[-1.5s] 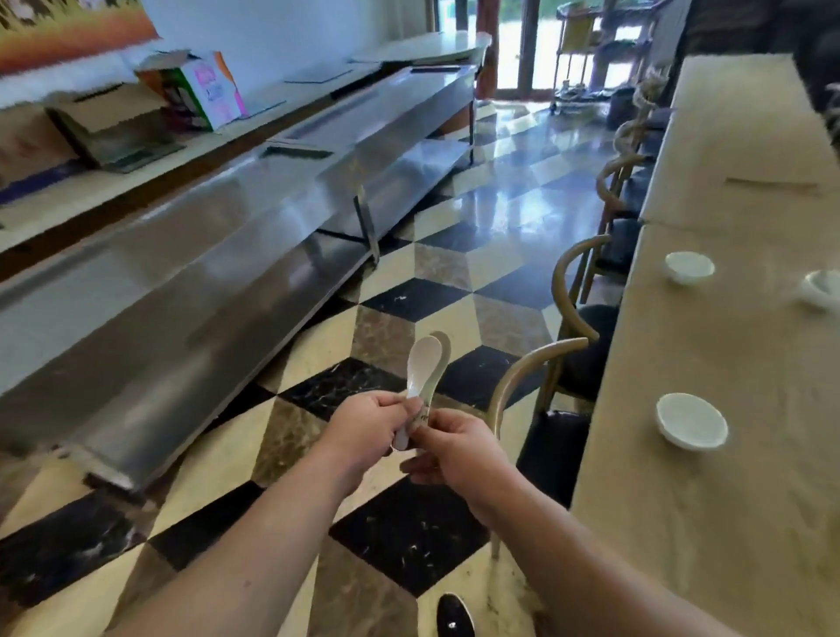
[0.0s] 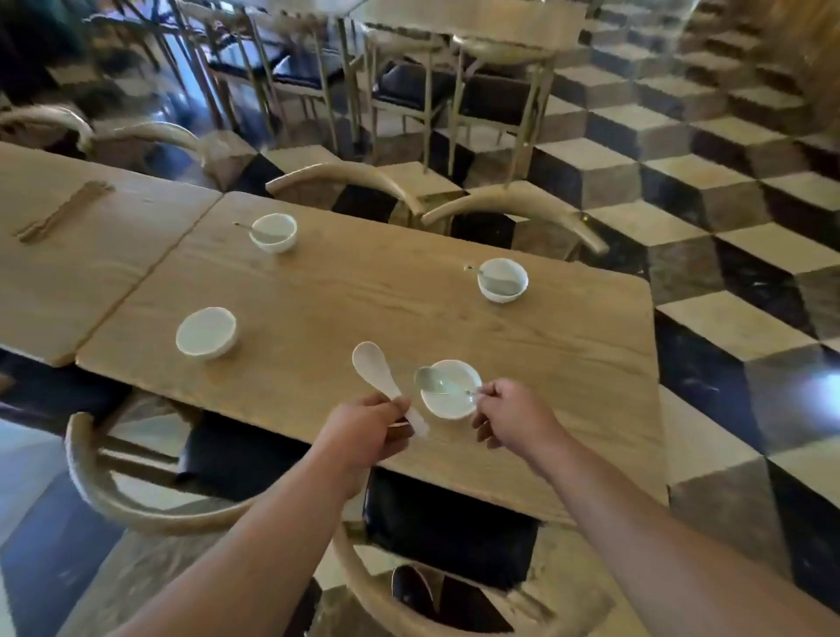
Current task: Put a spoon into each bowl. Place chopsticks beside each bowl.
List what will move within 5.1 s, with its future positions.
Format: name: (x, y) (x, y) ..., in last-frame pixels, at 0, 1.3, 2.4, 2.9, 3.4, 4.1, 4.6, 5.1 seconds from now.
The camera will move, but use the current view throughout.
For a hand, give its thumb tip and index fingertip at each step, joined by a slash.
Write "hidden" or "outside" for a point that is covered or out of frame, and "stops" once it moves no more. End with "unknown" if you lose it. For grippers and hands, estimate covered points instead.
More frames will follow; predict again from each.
white spoon: (385, 381) (176, 322) hidden hidden hidden hidden hidden hidden
pale green spoon: (442, 384) (457, 393) (457, 393) hidden hidden hidden hidden hidden
left hand: (407, 404)/(410, 409) (202, 327)/(219, 329) (730, 626)/(683, 584) outside outside outside outside/(801, 112) (715, 45)/(672, 47)
right hand: (479, 400)/(471, 403) (203, 324)/(203, 329) (734, 630)/(707, 635) unknown

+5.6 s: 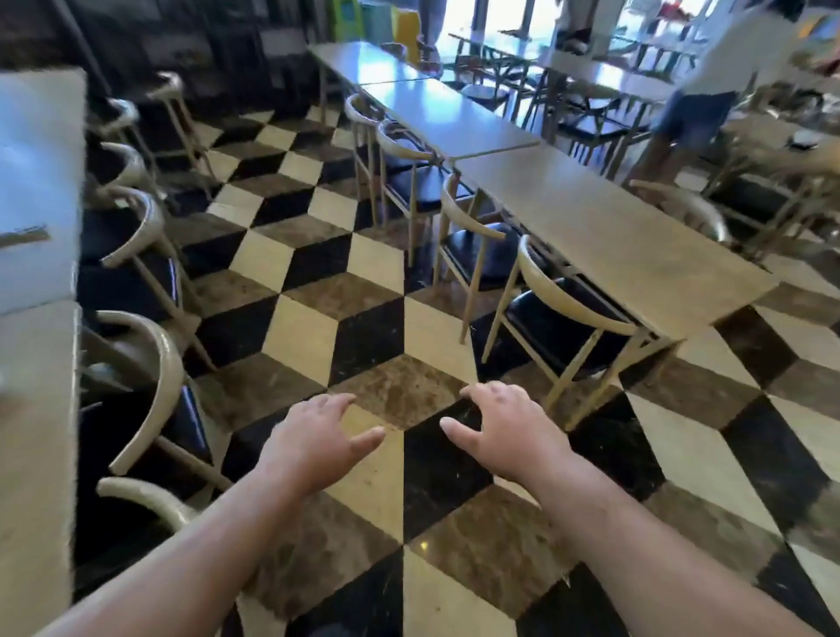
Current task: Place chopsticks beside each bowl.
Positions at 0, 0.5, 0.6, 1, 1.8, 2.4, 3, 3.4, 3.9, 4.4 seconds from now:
bundle of wooden chopsticks: (22, 238) (22, 238) (22, 238) (22, 238) (22, 238) (22, 238) outside outside outside outside
left hand: (388, 421)/(354, 387) (280, 286)/(255, 280) (258, 262)/(233, 258) (188, 206)/(161, 209) (48, 166)/(20, 182) (0, 211)/(0, 228) outside/(4, 227) outside/(5, 231) outside outside
right hand: (442, 415)/(464, 384) (312, 273)/(326, 258) (292, 246)/(306, 234) (226, 190)/(236, 183) (68, 150)/(69, 151) (19, 189)/(20, 192) (1, 232)/outside (10, 228)/(14, 234) outside outside

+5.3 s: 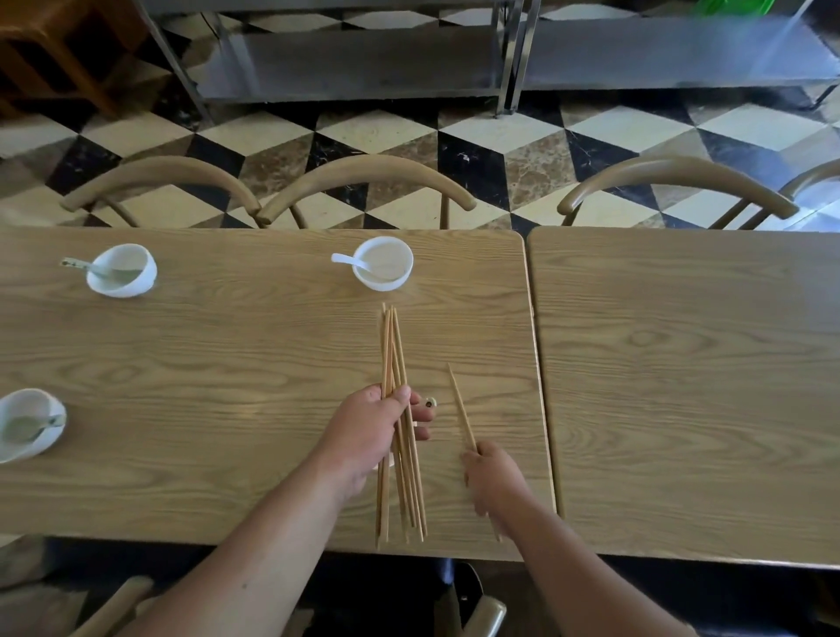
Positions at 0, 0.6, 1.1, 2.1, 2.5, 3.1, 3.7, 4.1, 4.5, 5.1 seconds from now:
bundle of wooden chopsticks: (399, 423) (112, 422) outside outside outside outside outside outside (176, 38) (57, 162)
pair of wooden chopsticks: (471, 440) (434, 415) stops
pair of wooden chopsticks: hidden hidden (118, 451) (88, 412) stops
left hand: (401, 388)/(415, 403) (110, 390)/(131, 404) outside outside outside outside outside outside (148, 10)/(145, 17) (22, 134)/(27, 135)
right hand: (468, 454)/(463, 464) (102, 452)/(89, 471) (54, 475)/(52, 482) outside outside outside outside outside (157, 11)/(172, 28) (31, 149)/(47, 148)

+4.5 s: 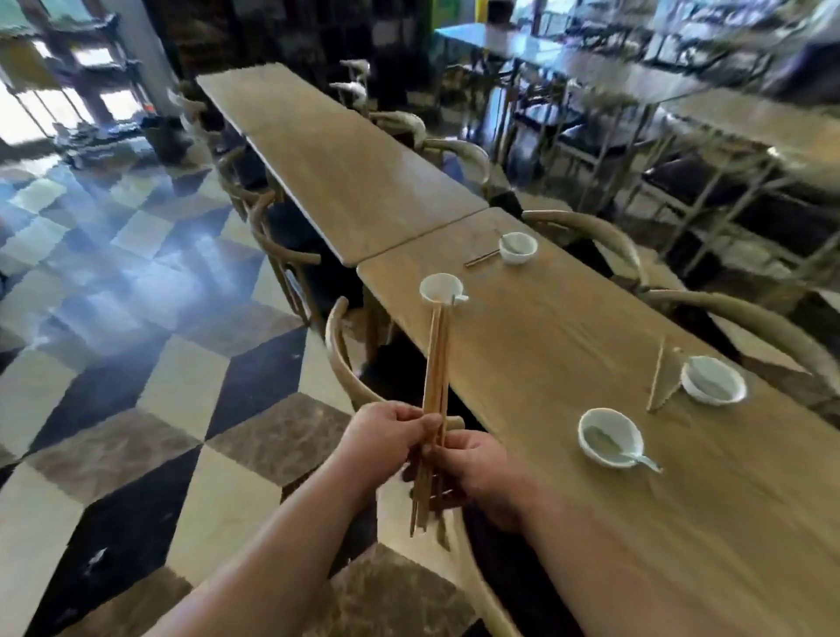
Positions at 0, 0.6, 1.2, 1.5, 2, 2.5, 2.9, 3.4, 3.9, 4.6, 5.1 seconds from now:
bundle of wooden chopsticks: (430, 414) (625, 460) (584, 423) (537, 359) (469, 324) (471, 318) (471, 318) (471, 311) (485, 329) (483, 338) (470, 344)
pair of wooden chopsticks: hidden (694, 529) (626, 471) stops
left hand: (439, 416)/(444, 430) (652, 467)/(649, 476) (604, 421)/(598, 428) (546, 352)/(543, 358) (443, 322)/(441, 329) (438, 322)/(432, 326) (439, 322)/(432, 324) (447, 319)/(426, 325) (437, 319)/(435, 323) (435, 317)/(436, 322) (438, 324)/(430, 320)
right hand: (420, 442)/(412, 457) (659, 532)/(640, 526) (679, 499)/(666, 498) (516, 357)/(506, 364) (447, 321)/(442, 326) (476, 325)/(462, 337) (477, 323)/(463, 335) (456, 317)/(466, 325) (512, 359)/(508, 358) (530, 372)/(523, 368) (495, 342)/(498, 345)

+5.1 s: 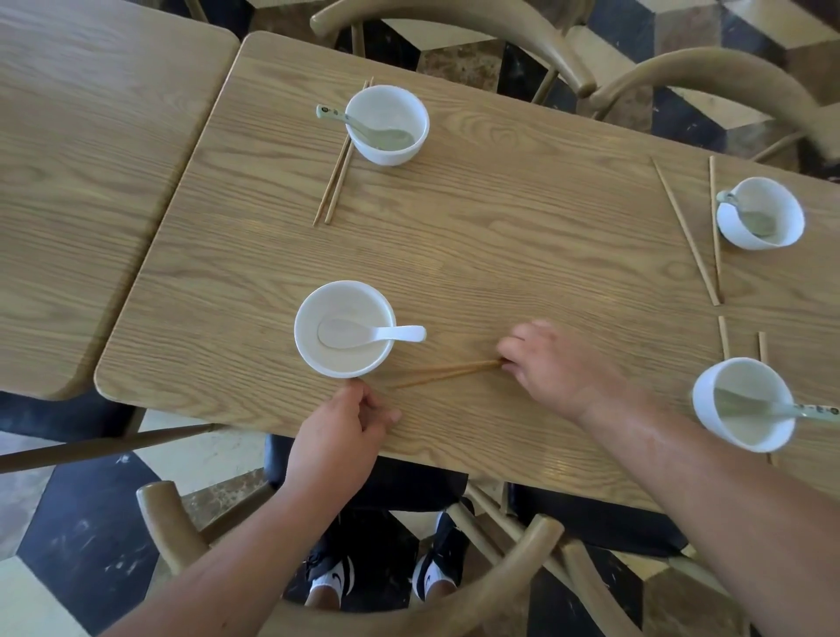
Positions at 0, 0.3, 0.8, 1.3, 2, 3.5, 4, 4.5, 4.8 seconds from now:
bundle of wooden chopsticks: (444, 372) (492, 356) (425, 349) (430, 339) (436, 334) (423, 326) (423, 326) (423, 326) (407, 324)
left hand: (393, 406)/(374, 411) (405, 419)/(398, 423) (406, 399)/(398, 399) (406, 393)/(402, 398) (407, 407)/(406, 410) (338, 370)/(316, 409) (312, 343)/(315, 312) (389, 420)/(390, 410) (393, 401)/(402, 405)
right hand: (504, 364)/(506, 362) (489, 380)/(497, 381) (423, 390)/(433, 398) (416, 396)/(426, 406) (418, 394)/(426, 403) (459, 339)/(453, 361) (386, 342)/(382, 319) (426, 382)/(433, 396) (404, 389)/(407, 396)

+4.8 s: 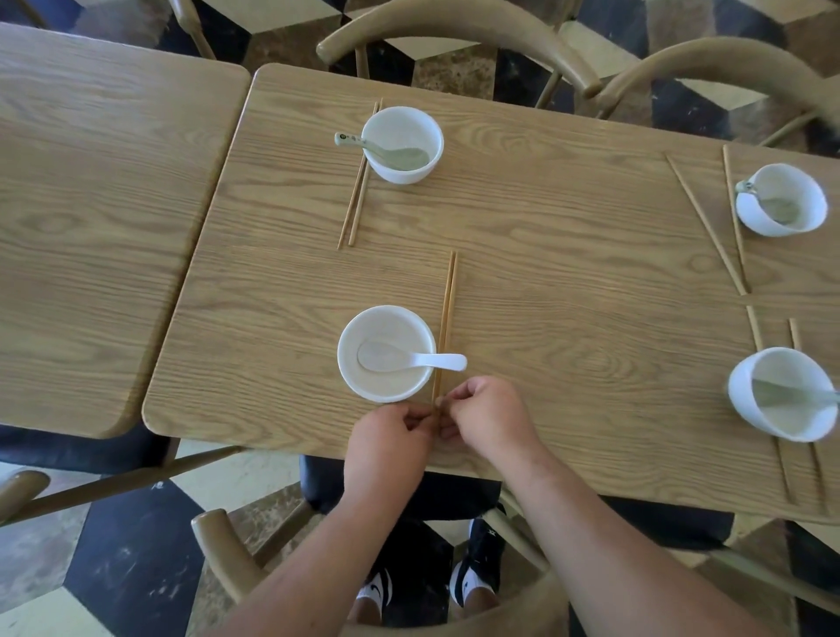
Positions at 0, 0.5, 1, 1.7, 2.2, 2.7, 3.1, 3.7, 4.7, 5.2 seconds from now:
pair of wooden chopsticks: (789, 410) (789, 410) (789, 410) (789, 410) (789, 410) (789, 403) (820, 385) (804, 413) (826, 405) outside
left hand: (431, 416)/(440, 419) (428, 413)/(434, 420) (429, 415)/(434, 420) (524, 479)/(528, 506) (717, 471)/(706, 470) (807, 468)/(797, 461) (796, 463)/(789, 459) (795, 463)/(790, 464) (800, 465)/(811, 472) (805, 479)/(797, 474)
right hand: (439, 403)/(443, 410) (439, 400)/(446, 407) (437, 400)/(446, 406) (585, 444)/(594, 468) outside (832, 452)/(828, 450) outside outside outside outside

